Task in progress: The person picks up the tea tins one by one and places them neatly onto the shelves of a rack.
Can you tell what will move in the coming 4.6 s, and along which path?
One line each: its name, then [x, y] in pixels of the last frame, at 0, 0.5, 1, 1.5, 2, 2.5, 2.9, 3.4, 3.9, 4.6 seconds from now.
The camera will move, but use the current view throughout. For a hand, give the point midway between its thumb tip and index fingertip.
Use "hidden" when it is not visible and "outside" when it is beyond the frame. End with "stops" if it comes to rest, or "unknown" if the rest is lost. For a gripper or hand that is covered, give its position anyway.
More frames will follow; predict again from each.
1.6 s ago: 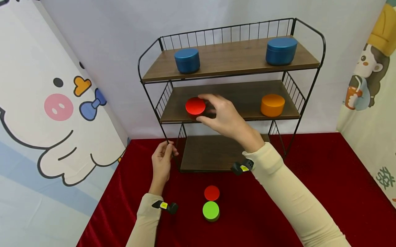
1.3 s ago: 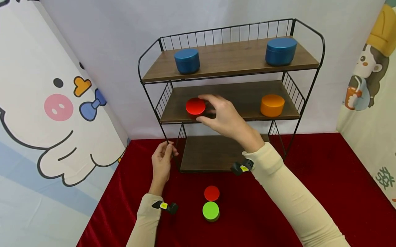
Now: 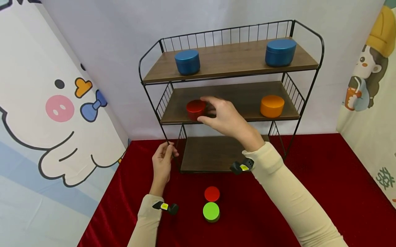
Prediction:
right hand: [197, 110] [199, 110] [208, 112] [214, 137] [208, 170] [217, 180] [218, 182] [211, 183] [210, 185] [210, 188]

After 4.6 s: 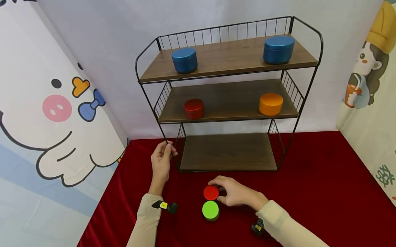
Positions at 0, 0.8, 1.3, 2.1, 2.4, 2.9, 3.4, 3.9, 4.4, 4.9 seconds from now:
small red round tea tin: [211, 193] [211, 192] [215, 188] [224, 181] [227, 179] [234, 174] [242, 169] [248, 166] [252, 162] [253, 159]
right hand: [209, 187] [210, 187] [213, 183] [222, 177] [225, 176] [231, 171] [239, 166] [245, 163] [248, 159] [249, 157]

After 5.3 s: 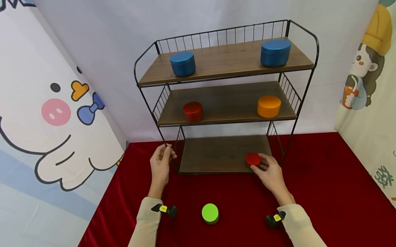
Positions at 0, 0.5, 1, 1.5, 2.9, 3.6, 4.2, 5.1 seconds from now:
green round tea tin: [210, 213] [210, 213] [210, 213] [210, 213] [210, 213] [209, 214] [208, 213] [204, 201]
right hand: [250, 158] [251, 160] [249, 169] [238, 180] [208, 203] [205, 208] [204, 207] [201, 196]

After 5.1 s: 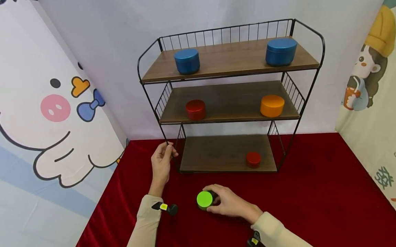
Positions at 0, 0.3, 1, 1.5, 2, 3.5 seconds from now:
green round tea tin: [205, 200] [203, 193] [198, 181] [196, 173] [195, 165] [198, 159]
right hand: [201, 195] [200, 188] [196, 176] [194, 169] [193, 162] [197, 157]

